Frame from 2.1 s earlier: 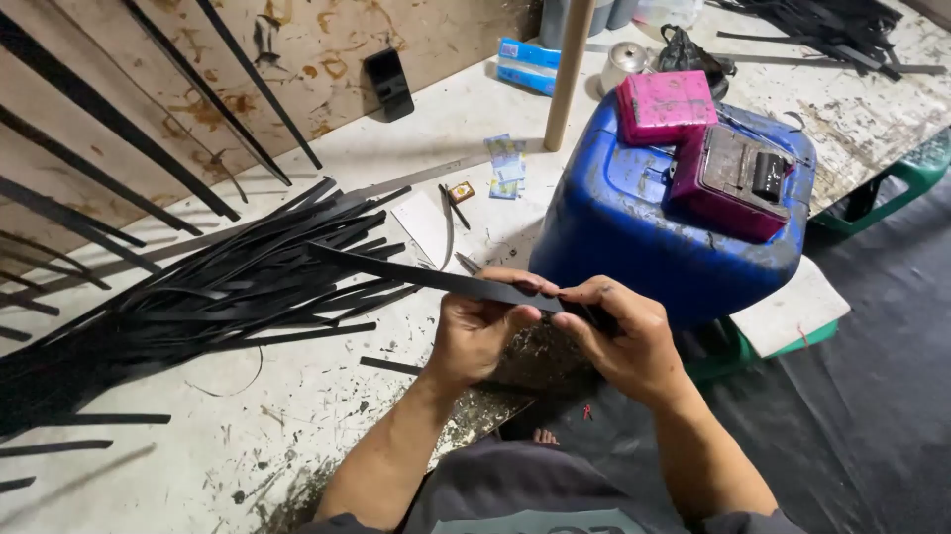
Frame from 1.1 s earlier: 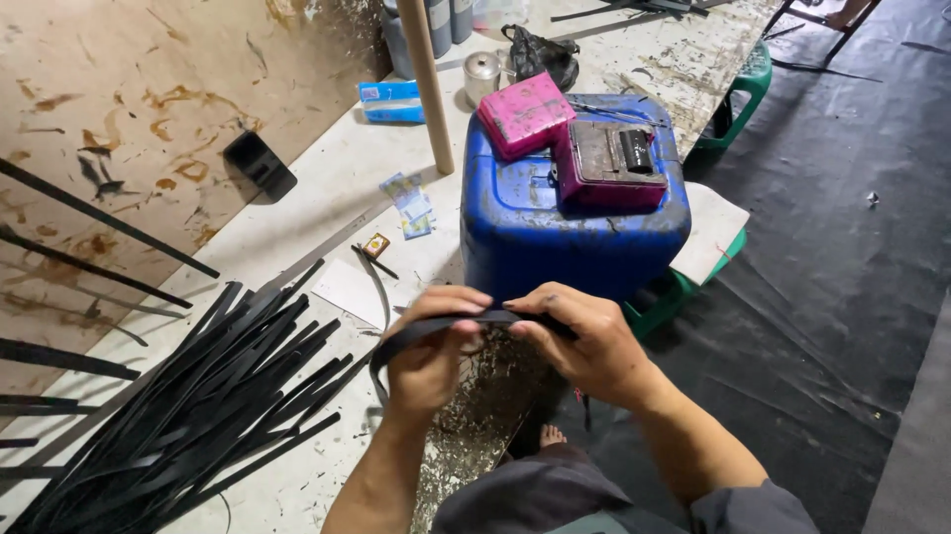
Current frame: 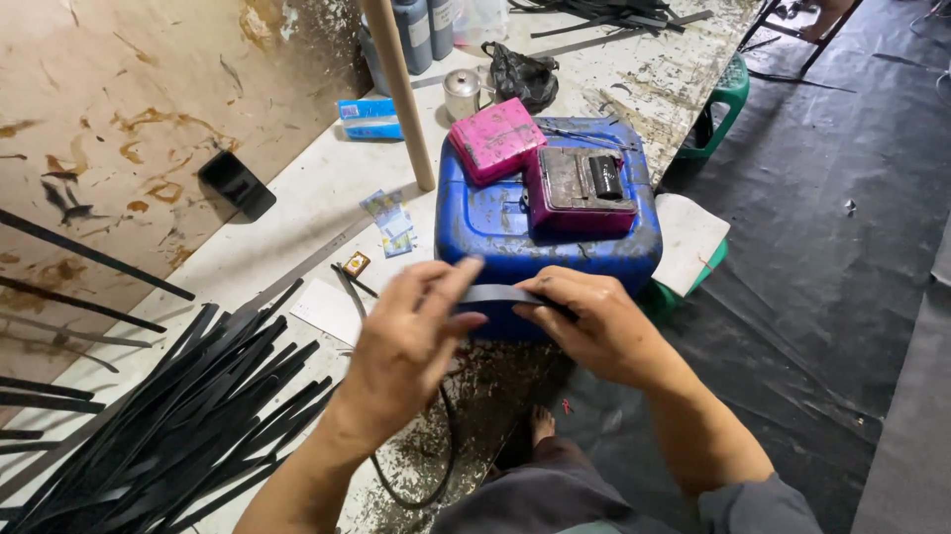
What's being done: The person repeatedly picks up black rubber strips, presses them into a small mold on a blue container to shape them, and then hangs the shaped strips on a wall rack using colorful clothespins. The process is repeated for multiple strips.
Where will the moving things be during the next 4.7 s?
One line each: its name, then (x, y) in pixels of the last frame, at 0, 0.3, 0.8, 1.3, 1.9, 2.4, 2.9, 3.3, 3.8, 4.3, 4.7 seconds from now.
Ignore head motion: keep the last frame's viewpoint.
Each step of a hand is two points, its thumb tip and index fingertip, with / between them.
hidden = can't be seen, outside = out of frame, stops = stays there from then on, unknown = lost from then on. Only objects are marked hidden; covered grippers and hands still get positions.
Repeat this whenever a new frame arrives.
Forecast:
long black rubber strip: (487, 294) (521, 234) (601, 150) (508, 291) (511, 288) (600, 145) (560, 151) (558, 159) (572, 168) (599, 173) (611, 169)
left hand: (469, 318)/(474, 256) (492, 241)/(489, 236) (547, 132)/(569, 135) (618, 117)/(631, 128) (615, 126)/(637, 136) (557, 125)/(582, 127) (535, 141)/(535, 137) (529, 157)/(528, 150) (539, 167)/(539, 166) (569, 173)/(571, 170) (595, 173)/(581, 176)
right hand: (525, 309)/(515, 294) (582, 243)/(564, 236) (617, 167)/(607, 158) (621, 165)/(647, 172) (634, 167)/(660, 176) (611, 163)/(610, 150) (595, 158)/(593, 156) (595, 163)/(599, 164) (611, 171)/(618, 171) (637, 180)/(645, 177) (640, 170)/(648, 167)

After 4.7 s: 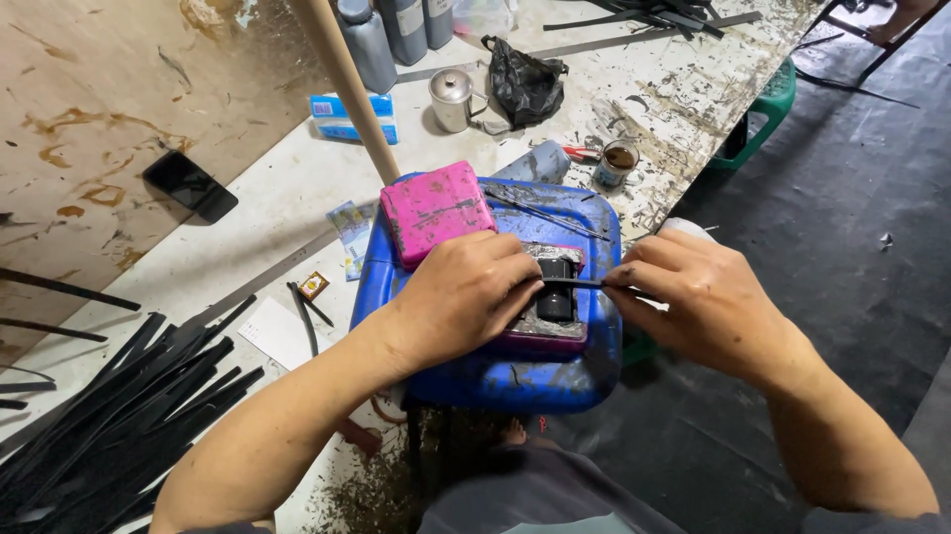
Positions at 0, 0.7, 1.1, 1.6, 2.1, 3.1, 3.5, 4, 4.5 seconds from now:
right hand: (600, 289)/(610, 287) (570, 280)/(572, 281) (602, 282)/(609, 282) (612, 282)/(615, 283) (615, 284)/(615, 287) (612, 286)/(615, 290) stops

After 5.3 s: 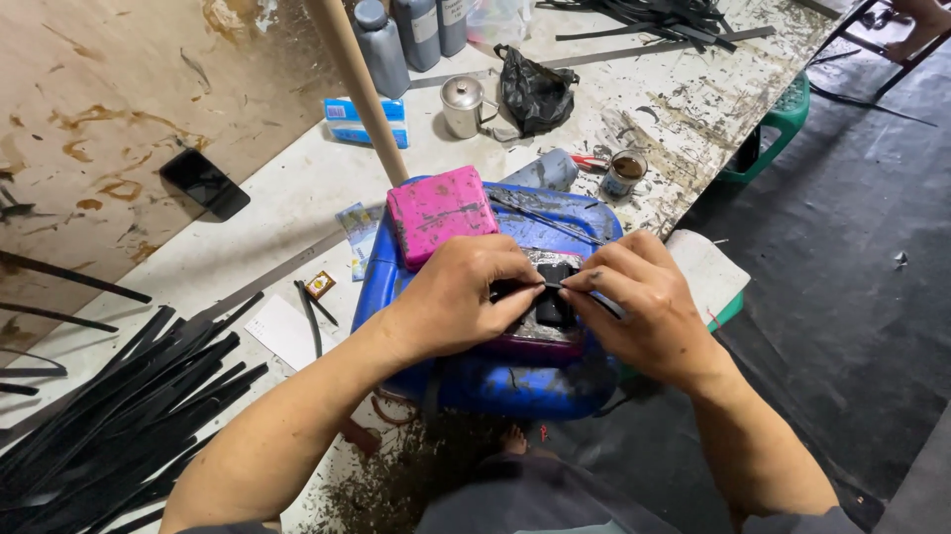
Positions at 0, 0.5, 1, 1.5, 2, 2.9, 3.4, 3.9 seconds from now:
right hand: (564, 286)/(569, 291) (566, 285)/(572, 288) (566, 284)/(571, 287) (564, 283)/(572, 287) (575, 285)/(578, 289) (589, 287)/(594, 287) (577, 286)/(584, 286) (584, 284)/(589, 274)

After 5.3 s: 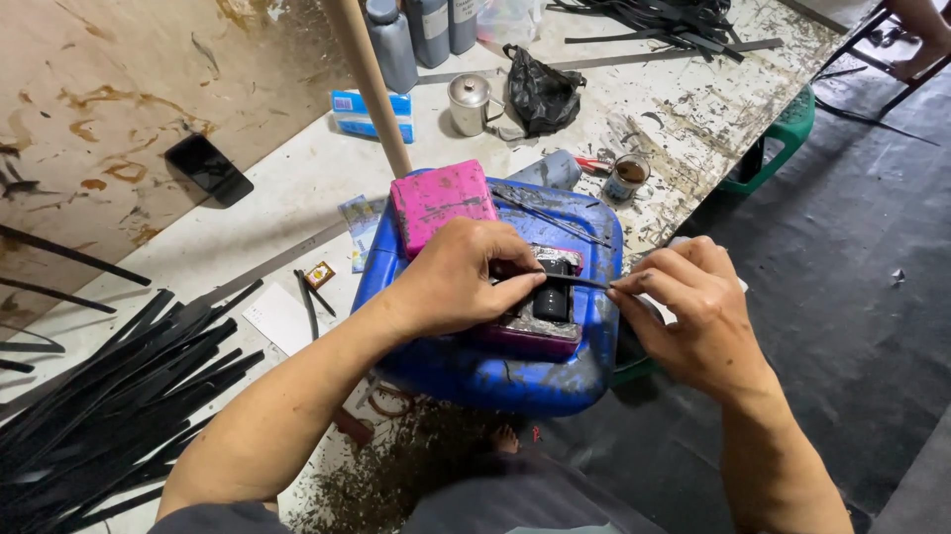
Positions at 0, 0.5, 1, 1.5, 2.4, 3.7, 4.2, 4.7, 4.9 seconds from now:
long black rubber strip: (574, 279) (574, 279) (575, 281) (571, 284) (598, 288) (645, 297) (648, 294) (644, 291) (642, 289)
left hand: (535, 278)/(538, 275) (535, 280)/(540, 279) (533, 283)/(539, 279) (537, 281)/(541, 274) (555, 289)/(559, 290) (604, 292)/(611, 293) (607, 293)/(611, 288) stops
right hand: (609, 290)/(623, 295) (613, 288)/(622, 293) (611, 289)/(618, 292) (599, 288)/(605, 292) (631, 288)/(639, 300) (680, 303)/(698, 316) (684, 286)/(714, 316) (680, 283)/(715, 329) (679, 281)/(711, 329)

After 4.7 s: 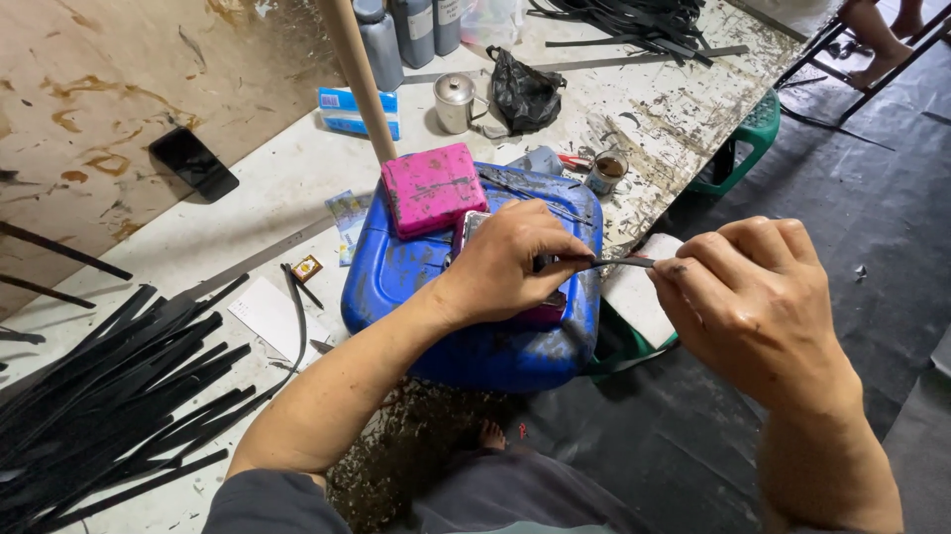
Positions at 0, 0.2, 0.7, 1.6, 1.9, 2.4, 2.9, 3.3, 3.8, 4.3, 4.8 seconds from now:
long black rubber strip: (624, 261) (622, 259) (636, 277) (577, 436) (561, 470) (572, 495) (583, 510) (581, 520) (578, 529) outside outside
left hand: (586, 267)/(590, 259) (587, 265)/(588, 257) (598, 276)/(580, 276) (552, 442)/(558, 463) (529, 494)/(530, 513) outside outside outside outside outside outside
right hand: (657, 249)/(689, 290) (656, 248)/(685, 290) (674, 297)/(685, 322) (592, 446)/(612, 434) (589, 474)/(526, 468) (562, 499)/(561, 499) (579, 517)/(583, 517) (589, 523)/(584, 521) (598, 528)/(594, 524) (615, 488)/(602, 479) (608, 522)/(597, 518)

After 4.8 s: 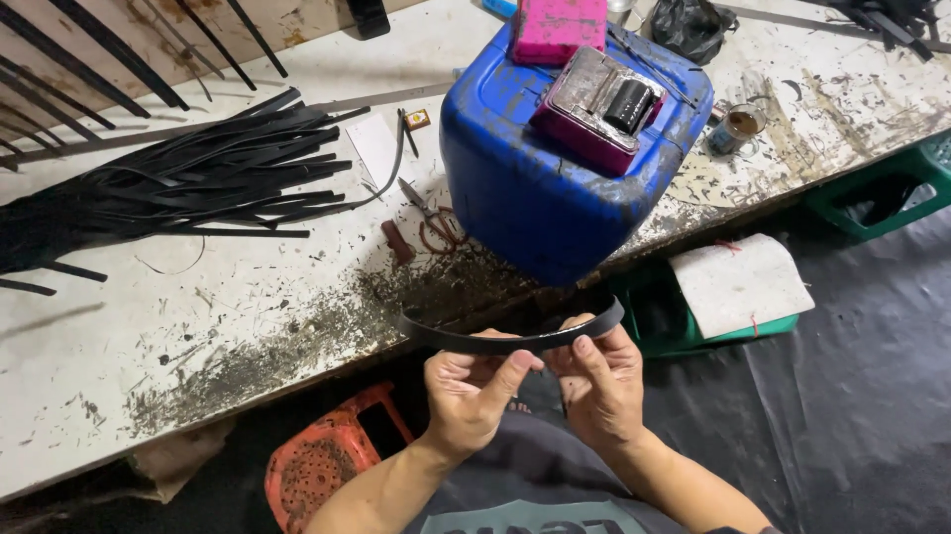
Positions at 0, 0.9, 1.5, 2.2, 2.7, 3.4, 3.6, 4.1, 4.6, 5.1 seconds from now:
long black rubber strip: (528, 343) (532, 388) (442, 487) outside outside outside outside outside outside outside
left hand: (526, 353)/(535, 360) (524, 400)/(538, 422) (437, 509)/(460, 513) outside outside outside outside outside outside outside
right hand: (578, 340)/(570, 337) (582, 376)/(577, 376) (484, 463)/(488, 469) outside outside (403, 530)/outside outside (279, 532)/(290, 533) (241, 469)/(254, 459) (128, 416)/(139, 412)

